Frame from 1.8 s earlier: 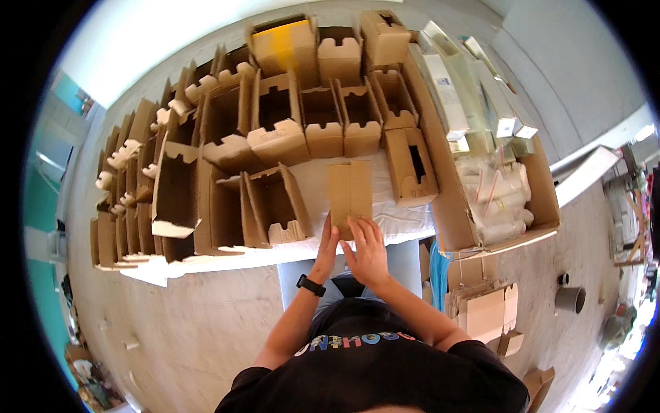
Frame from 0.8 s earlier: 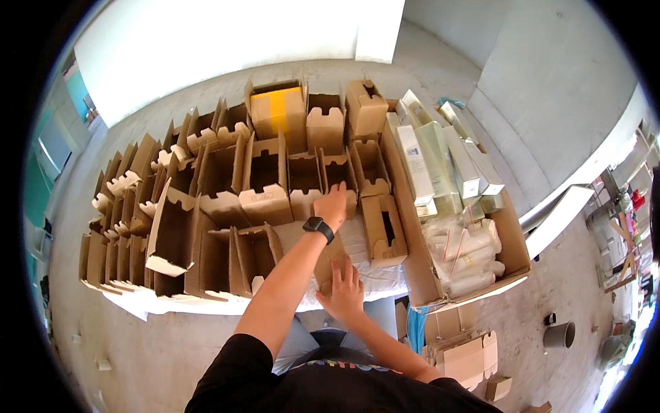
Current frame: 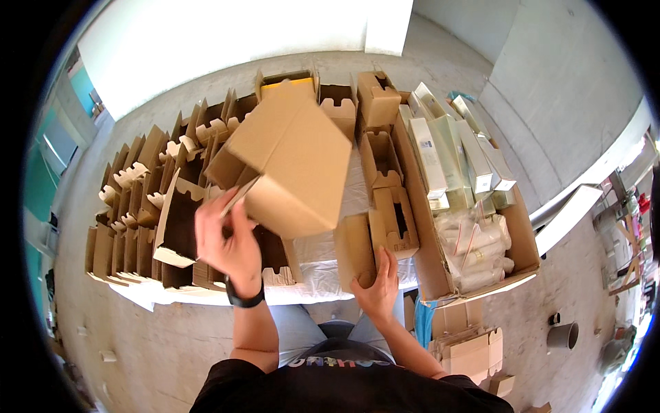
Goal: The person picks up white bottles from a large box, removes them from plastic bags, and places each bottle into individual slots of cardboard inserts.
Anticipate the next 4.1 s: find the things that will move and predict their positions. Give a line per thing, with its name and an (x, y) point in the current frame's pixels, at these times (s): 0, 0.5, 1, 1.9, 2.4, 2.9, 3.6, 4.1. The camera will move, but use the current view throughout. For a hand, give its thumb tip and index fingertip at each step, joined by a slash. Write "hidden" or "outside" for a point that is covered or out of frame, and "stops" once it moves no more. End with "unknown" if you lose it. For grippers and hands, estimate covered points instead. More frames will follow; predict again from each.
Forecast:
small brown cardboard box with folded flaps: (360, 249) (356, 146) (349, 160) (351, 177) stops
small brown cardboard box with notched flaps: (287, 165) (238, 265) (254, 294) (344, 264) (348, 277) (338, 276) stops
left hand: (237, 198)/(232, 188) (193, 313)/(182, 317) (224, 336)/(213, 335) (341, 301)/(348, 290) (334, 315)/(332, 308) (335, 311)/(319, 289) (335, 313)/(312, 281) (338, 313)/(312, 282)
right hand: (356, 279)/(383, 247) (351, 182)/(371, 146) (342, 173)/(361, 149) (372, 292)/(375, 272) (364, 299)/(373, 279) (372, 292)/(377, 275) (367, 277)/(359, 262) (356, 268)/(355, 245)

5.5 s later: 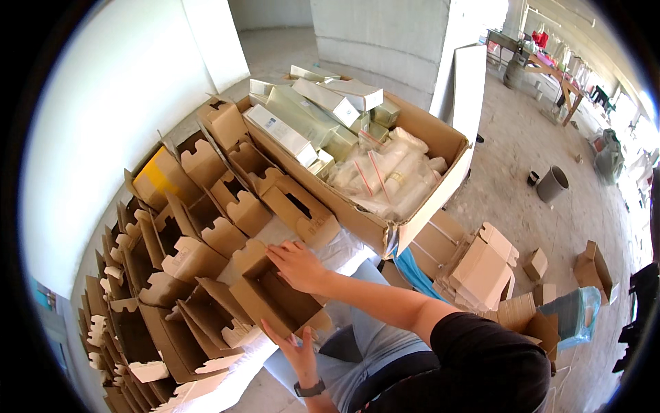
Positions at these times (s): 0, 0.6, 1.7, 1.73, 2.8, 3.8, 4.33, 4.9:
white bottle with gold band in a clear plastic bag: (400, 178) (400, 178) (398, 179) (398, 179) (358, 166) (333, 241) (313, 259) (320, 258)
right hand: (280, 275)/(269, 251) (387, 206)/(380, 190) (416, 181)/(400, 165) (416, 180)/(400, 163) (374, 154)/(329, 157) (332, 267)/(340, 233) (328, 248)/(292, 260) (332, 247)/(299, 265)

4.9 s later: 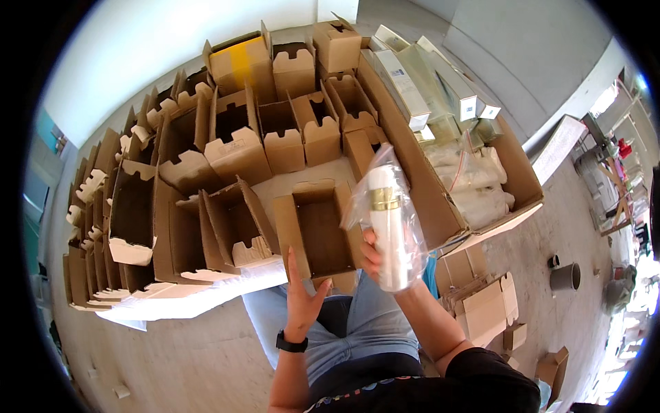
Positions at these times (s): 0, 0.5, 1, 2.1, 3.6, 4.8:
white bottle with gold band in a clear plastic bag: (389, 224) (345, 254) (321, 239) (324, 237) (329, 241) (329, 241)
left hand: (327, 282)/(290, 250) (332, 282)/(292, 248) (333, 281)/(294, 247) (334, 281)/(295, 246) (333, 282)/(294, 247) (317, 265)/(303, 239)
right hand: (405, 220)/(366, 219) (366, 246)/(348, 241) (338, 258)/(335, 232) (341, 260)/(340, 254) (340, 231)/(340, 201) (336, 232)/(338, 203)

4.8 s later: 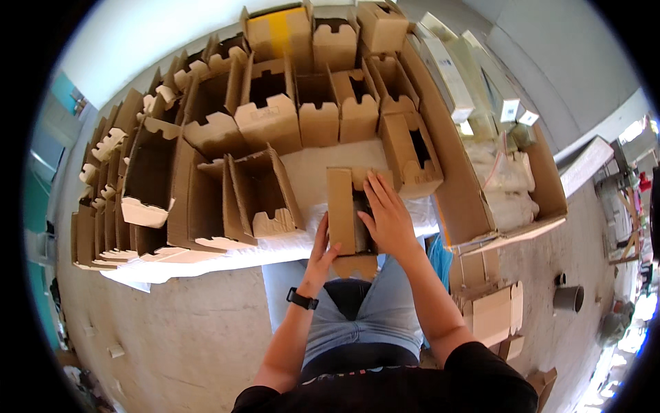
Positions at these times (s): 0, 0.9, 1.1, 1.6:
right hand: (364, 213)/(370, 183) (350, 291)/(351, 270) (348, 286)/(350, 265) (348, 284)/(352, 259)

